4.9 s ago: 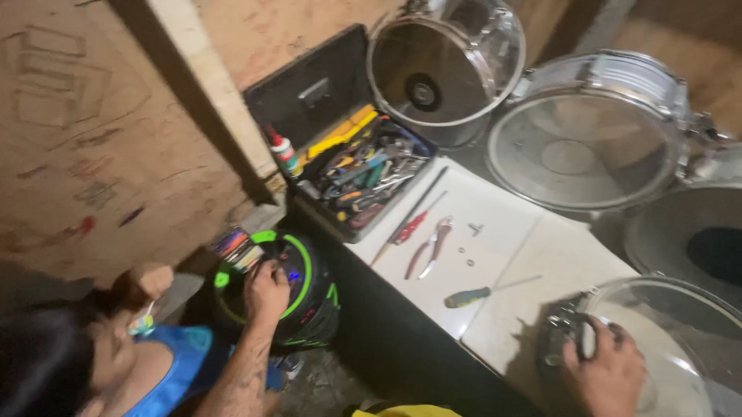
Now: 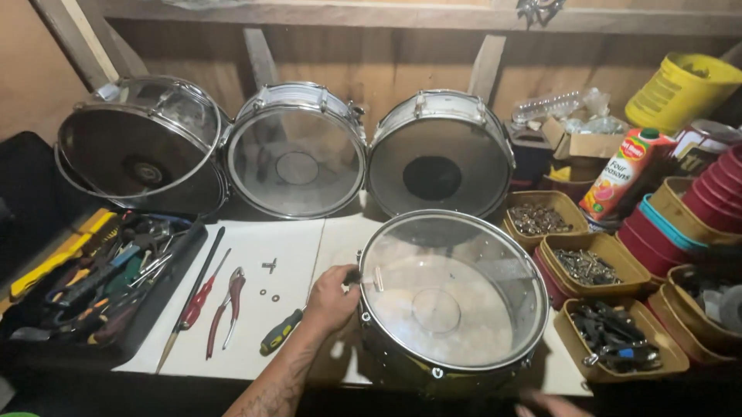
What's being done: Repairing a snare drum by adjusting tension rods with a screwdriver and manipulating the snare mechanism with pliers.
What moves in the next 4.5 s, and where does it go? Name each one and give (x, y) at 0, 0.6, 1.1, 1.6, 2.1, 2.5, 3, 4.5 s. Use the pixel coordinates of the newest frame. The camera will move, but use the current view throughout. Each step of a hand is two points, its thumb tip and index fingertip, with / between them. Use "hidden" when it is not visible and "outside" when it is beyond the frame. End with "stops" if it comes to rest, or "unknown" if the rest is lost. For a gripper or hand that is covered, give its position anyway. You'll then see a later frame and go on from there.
red-handled pliers: (227, 308) (227, 308) (227, 308) (227, 308) (227, 308) (232, 293) (236, 286) (367, 365)
snare drum with clear head and snare wires: (452, 295) (449, 310) (452, 307) (451, 304) stops
left hand: (354, 286)/(357, 267) (342, 319)/(354, 305) (333, 334)/(346, 304) (345, 335)/(341, 304) (266, 320)/(260, 307) (240, 314)/(224, 305) (251, 307)/(236, 289) (303, 366)/(304, 352)
right hand: (517, 409)/(517, 401) (381, 285)/(381, 285) (363, 290)/(370, 301) (372, 316)/(387, 317) (415, 316)/(414, 283) (467, 360)/(470, 349) (471, 360)/(475, 349) (347, 405)/(351, 411)

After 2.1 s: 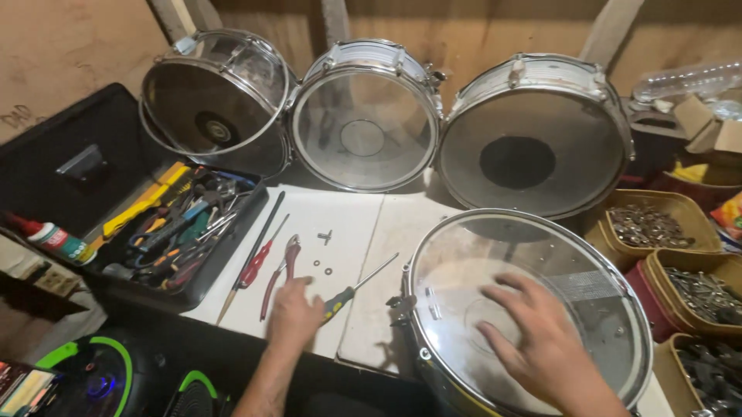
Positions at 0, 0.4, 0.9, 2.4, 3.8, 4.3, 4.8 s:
red-handled pliers: (282, 273) (286, 263) (291, 258) (419, 370) stops
left hand: (316, 296)/(312, 281) (292, 286)/(278, 274) (303, 280)/(291, 260) (349, 352)/(351, 337) (381, 324)/(389, 288) (402, 324)/(415, 297) (403, 325)/(413, 296)
right hand: (481, 328)/(484, 290) (531, 380)/(536, 368) (537, 382)/(542, 369) (393, 408)/(397, 415) outside/(409, 379) outside/(405, 392) outside/(410, 379)

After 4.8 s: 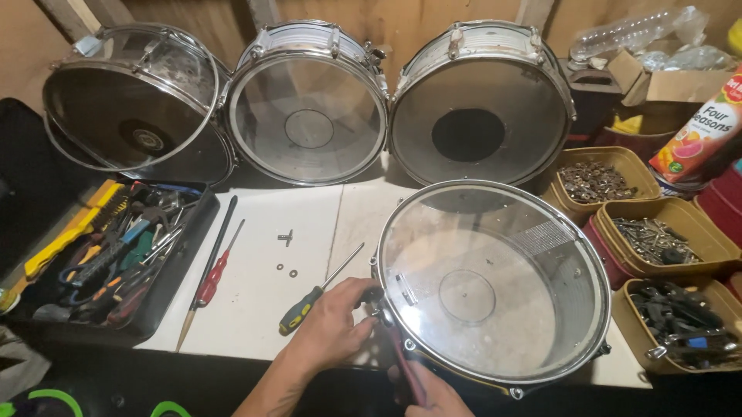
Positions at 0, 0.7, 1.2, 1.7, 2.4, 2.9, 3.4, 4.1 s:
red-handled pliers: (399, 354) (401, 353) (401, 351) (401, 349) (399, 347) (404, 347) (413, 355) (422, 364)
red-handled screwdriver: (217, 270) (217, 270) (217, 270) (217, 270) (217, 270) (217, 270) (201, 256) (276, 345)
left hand: (371, 317)/(378, 285) (372, 318)/(376, 284) (370, 317)/(377, 284) (369, 316)/(378, 282) (364, 319)/(376, 284) (233, 284)/(224, 269) (208, 275)/(195, 272) (266, 374)/(273, 353)
right hand: (405, 410)/(388, 369) (416, 407)/(390, 368) (418, 411)/(387, 369) (401, 412)/(389, 371) (410, 401)/(399, 391) (402, 394)/(414, 371) unknown

